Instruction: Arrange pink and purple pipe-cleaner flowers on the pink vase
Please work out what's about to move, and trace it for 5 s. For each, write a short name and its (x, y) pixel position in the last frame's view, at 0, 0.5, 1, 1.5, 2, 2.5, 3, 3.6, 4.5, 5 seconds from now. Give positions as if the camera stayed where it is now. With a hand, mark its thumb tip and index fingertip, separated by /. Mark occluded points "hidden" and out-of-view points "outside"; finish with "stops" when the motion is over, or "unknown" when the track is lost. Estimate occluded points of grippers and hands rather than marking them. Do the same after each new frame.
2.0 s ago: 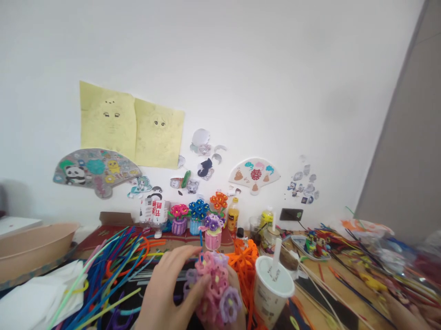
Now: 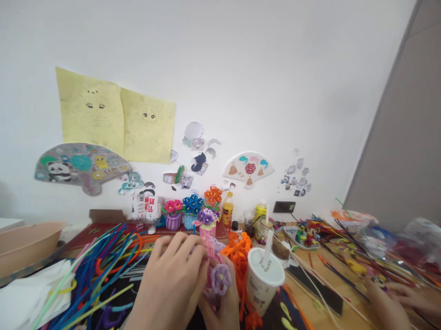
pink pipe-cleaner vase with pink and purple flowers: (215, 274) (215, 274) (216, 272) (207, 280) (206, 282) (209, 286) (209, 286) (211, 286) (206, 279) (201, 278)
left hand: (200, 253)/(205, 260) (201, 255)/(206, 256) (177, 273)/(188, 244) (206, 303)/(198, 256) (209, 304)/(198, 262) (217, 315)/(206, 270) (214, 315)/(204, 267) (220, 318)/(210, 269) (208, 304)/(194, 268) unknown
right hand: (202, 288)/(218, 259) (205, 287)/(213, 260) (203, 288)/(218, 262) (206, 296)/(216, 270) (219, 283)/(221, 271) (220, 287)/(217, 287) (218, 286)/(215, 291) (222, 293)/(219, 293) (205, 309)/(216, 255) (205, 298)/(219, 262)

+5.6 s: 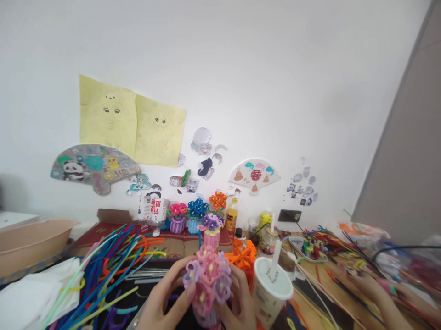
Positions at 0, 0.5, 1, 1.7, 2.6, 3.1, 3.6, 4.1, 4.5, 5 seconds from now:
pink pipe-cleaner vase with pink and purple flowers: (207, 289) (203, 291) (204, 288) (205, 297) (199, 292) (201, 299) (203, 299) (209, 287) (204, 293) (204, 289)
left hand: (190, 285)/(193, 261) (185, 273)/(189, 257) (208, 299)/(202, 277) (210, 301)/(200, 269) (194, 295)/(195, 281) (206, 295)/(202, 299) (209, 304)/(207, 286) (199, 293)/(200, 273) (195, 289)/(195, 274) (198, 292)/(201, 279)
right hand: (216, 297)/(223, 268) (216, 293)/(222, 265) (220, 300)/(216, 265) (196, 306)/(209, 271) unknown

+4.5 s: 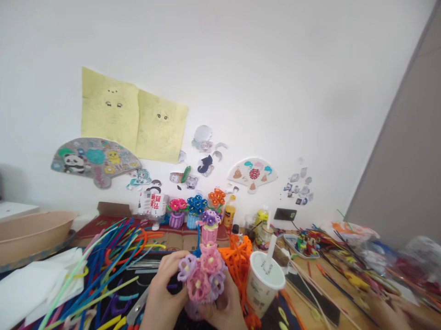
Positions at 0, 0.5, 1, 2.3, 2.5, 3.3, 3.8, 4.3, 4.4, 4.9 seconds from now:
pink pipe-cleaner vase with pink and purple flowers: (203, 281) (203, 279) (201, 280) (194, 283) (194, 284) (193, 285) stops
left hand: (195, 277)/(195, 264) (196, 281)/(200, 270) (197, 283)/(198, 271) (189, 288)/(192, 281) (191, 286)/(193, 280) (188, 285)/(193, 272) (189, 286)/(194, 269) (186, 285)/(191, 267) (187, 285)/(190, 268) (185, 281)/(191, 271)
right hand: (209, 317)/(207, 263) (200, 304)/(207, 262) (203, 288)/(204, 270) (194, 283)/(195, 275) (194, 281)/(192, 269) (197, 284)/(199, 269) (193, 282)/(193, 264) (197, 305)/(196, 271) (198, 303)/(196, 272) (195, 293)/(197, 271)

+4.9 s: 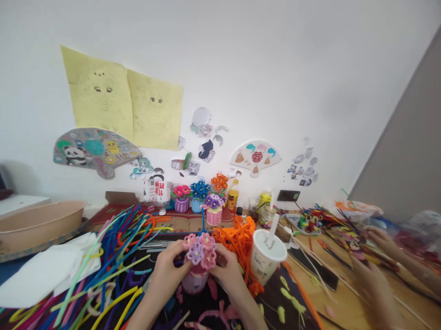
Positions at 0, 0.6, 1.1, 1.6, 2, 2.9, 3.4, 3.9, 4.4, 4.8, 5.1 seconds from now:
left hand: (191, 258)/(197, 249) (195, 255)/(203, 246) (184, 255)/(190, 237) (188, 240)/(191, 235) (188, 241)/(194, 235) (184, 244)/(188, 245) (188, 251)/(191, 246) (193, 256)/(196, 251) (193, 257)/(198, 253) (196, 256)/(198, 257) (195, 257)/(199, 256)
right hand: (201, 267)/(202, 249) (200, 267)/(204, 249) (209, 263)/(214, 237) (205, 266)/(201, 243) (199, 273)/(195, 250) (205, 261)/(206, 263) (201, 260)/(202, 265) (197, 263)/(200, 260) (198, 266)/(199, 267) stops

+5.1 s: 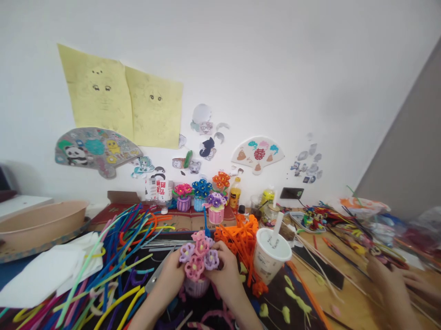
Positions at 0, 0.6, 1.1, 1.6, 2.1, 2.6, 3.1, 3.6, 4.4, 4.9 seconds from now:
left hand: (198, 256)/(201, 256) (195, 261)/(199, 255) (195, 259)/(198, 253) (195, 258)/(198, 252) (195, 259)/(196, 256) (197, 257)/(198, 252) (200, 249)/(196, 230) (200, 246)/(197, 234) (191, 241)/(190, 233) (194, 245)/(193, 245)
right hand: (199, 266)/(202, 269) (208, 266)/(209, 265) (204, 264)/(207, 266) (201, 268)/(205, 264) (218, 260)/(214, 257) (213, 266)/(210, 255) (213, 263)/(209, 255) (216, 255)/(210, 248) (215, 254)/(214, 246) (216, 274)/(218, 247)

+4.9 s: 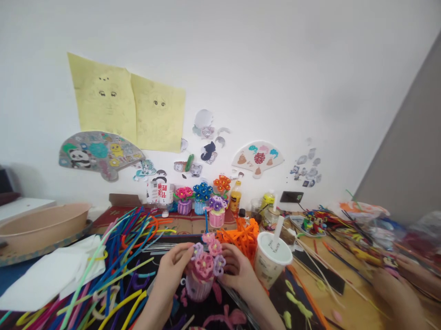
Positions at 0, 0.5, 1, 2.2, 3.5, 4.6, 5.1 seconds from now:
pink pipe-cleaner vase with pink and purple flowers: (202, 269) (203, 269) (205, 253) (201, 278) (201, 274) (193, 277) (194, 274)
left hand: (197, 248)/(195, 248) (196, 249)/(195, 248) (186, 239)/(189, 235) (194, 269)/(192, 257) (191, 274)/(186, 269) (193, 273)/(191, 257) (199, 299)/(201, 266)
right hand: (218, 278)/(220, 251) (202, 295)/(214, 260) (206, 275)/(213, 247) (226, 328)/(204, 263) (226, 298)/(210, 257) (215, 320)/(207, 260) (216, 311)/(209, 257)

